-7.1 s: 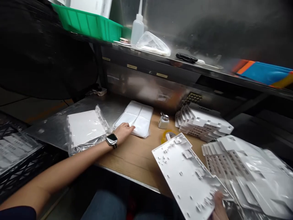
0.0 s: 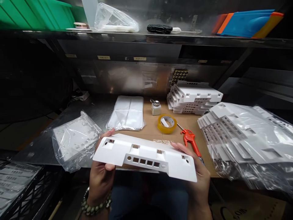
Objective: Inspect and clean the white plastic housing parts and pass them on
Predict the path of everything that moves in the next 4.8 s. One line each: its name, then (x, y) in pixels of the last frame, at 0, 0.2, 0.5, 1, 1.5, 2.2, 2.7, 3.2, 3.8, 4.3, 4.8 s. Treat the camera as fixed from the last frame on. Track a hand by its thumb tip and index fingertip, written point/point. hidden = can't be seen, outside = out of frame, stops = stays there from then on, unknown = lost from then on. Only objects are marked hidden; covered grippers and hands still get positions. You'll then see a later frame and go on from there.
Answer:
white plastic housing: (146, 156) (148, 157) (148, 157) (150, 157) (138, 140) (131, 140) (137, 144) (133, 145) (131, 146) (131, 147) (133, 154)
right hand: (174, 160)/(178, 147) (177, 157)/(178, 145) (176, 157)/(178, 146) (181, 158)/(178, 148) (139, 180)/(141, 152) (181, 155)/(186, 138) (178, 160)/(173, 151) (174, 161)/(170, 152) (172, 162)/(167, 152) (173, 160)/(168, 150) (145, 156)/(151, 133)

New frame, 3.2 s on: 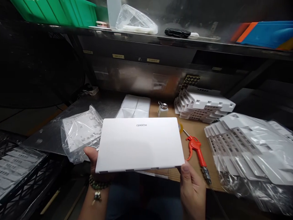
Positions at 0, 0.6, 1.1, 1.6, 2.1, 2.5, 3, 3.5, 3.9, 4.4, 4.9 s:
white plastic housing: (140, 144) (138, 145) (138, 147) (139, 153) (146, 152) (146, 146) (161, 153) (137, 136) (128, 133) (128, 138) (131, 138)
small white cleaning wad: (171, 126) (171, 126) (171, 126) (171, 126) (171, 126) (171, 126) (171, 126) (169, 126) (173, 119) (157, 134) (121, 167)
left hand: (82, 147)/(113, 131) (81, 151)/(107, 140) (78, 158)/(112, 132) (99, 164)/(114, 151) unknown
right hand: (180, 166)/(175, 157) (178, 167)/(173, 157) (178, 166)/(174, 155) (151, 157)/(160, 135) (187, 150)/(181, 141) (184, 157)/(181, 149) (188, 164)/(189, 159) (172, 130)/(169, 128) (167, 123)/(170, 121) (127, 170)/(113, 164) (130, 169)/(118, 163)

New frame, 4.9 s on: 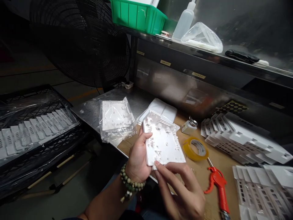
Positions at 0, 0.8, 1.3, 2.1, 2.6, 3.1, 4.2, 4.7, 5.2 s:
white plastic housing: (163, 142) (143, 125) (162, 125) (162, 138) (152, 152) (157, 164) (165, 160) (159, 169) (215, 195)
small white cleaning wad: (155, 167) (167, 162) (208, 159) (206, 162) (221, 157) (214, 151) (215, 143) (203, 150) hidden
left hand: (153, 132)/(150, 120) (144, 130)/(115, 115) (138, 128)/(139, 117) (138, 135)/(142, 122) (129, 144)/(134, 125) (133, 152)/(137, 132) (154, 155)/(146, 135) (141, 152)/(152, 141) (159, 130)/(161, 130)
right hand: (161, 172)/(157, 162) (169, 169)/(169, 162) (207, 164)/(211, 157) (207, 168)/(210, 161) (221, 165)/(222, 158) (215, 158)/(215, 153) (211, 146)/(214, 142) (200, 173)/(183, 166) outside/(232, 210)

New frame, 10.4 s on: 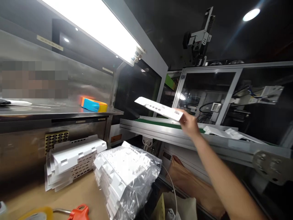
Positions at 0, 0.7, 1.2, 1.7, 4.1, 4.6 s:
small white cleaning wad: hidden outside outside outside (24, 186) outside

